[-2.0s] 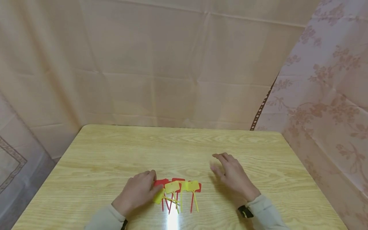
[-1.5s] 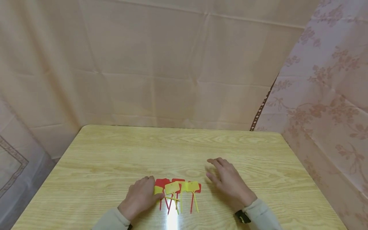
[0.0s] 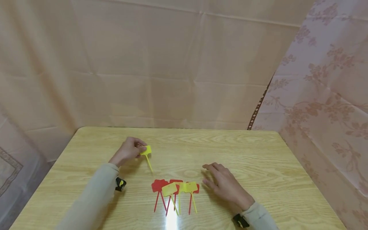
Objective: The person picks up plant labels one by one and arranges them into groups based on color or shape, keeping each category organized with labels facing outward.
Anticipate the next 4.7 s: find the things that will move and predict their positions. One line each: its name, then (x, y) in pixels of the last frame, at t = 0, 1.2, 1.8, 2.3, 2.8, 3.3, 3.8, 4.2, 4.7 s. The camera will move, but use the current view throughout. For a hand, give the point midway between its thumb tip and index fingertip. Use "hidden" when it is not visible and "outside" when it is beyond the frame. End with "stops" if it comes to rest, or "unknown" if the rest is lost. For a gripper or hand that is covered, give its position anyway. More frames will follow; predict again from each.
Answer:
yellow plant label: (147, 151) (147, 137) (149, 134) stops
left hand: (147, 148) (144, 133) (145, 137) (146, 138) (148, 137) (148, 137) (148, 136) (148, 136) (149, 140)
right hand: (204, 173) (201, 178) (201, 179) (197, 179) (181, 181) (168, 191) (168, 191) stops

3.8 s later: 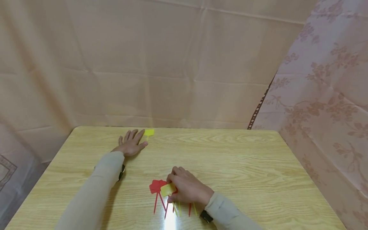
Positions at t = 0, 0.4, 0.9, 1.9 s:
yellow plant label: (168, 190) (168, 189) (168, 187) (169, 171)
right hand: (167, 192) (167, 191) (167, 189) (170, 171)

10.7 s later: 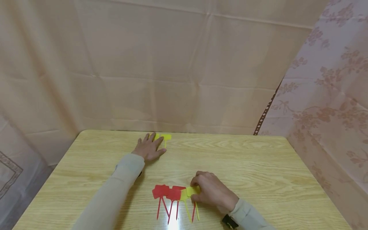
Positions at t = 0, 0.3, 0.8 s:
yellow plant label: (193, 191) (193, 191) (189, 168)
right hand: (192, 192) (192, 192) (188, 169)

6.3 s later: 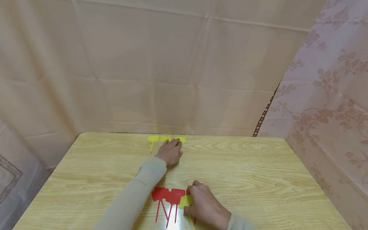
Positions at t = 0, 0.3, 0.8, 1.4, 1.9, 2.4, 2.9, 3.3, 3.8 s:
yellow plant label: (186, 201) (188, 204) (196, 182) (198, 154) (196, 143) (193, 139) stops
right hand: (187, 204) (190, 207) (196, 182) (201, 156) (198, 143) (196, 140) stops

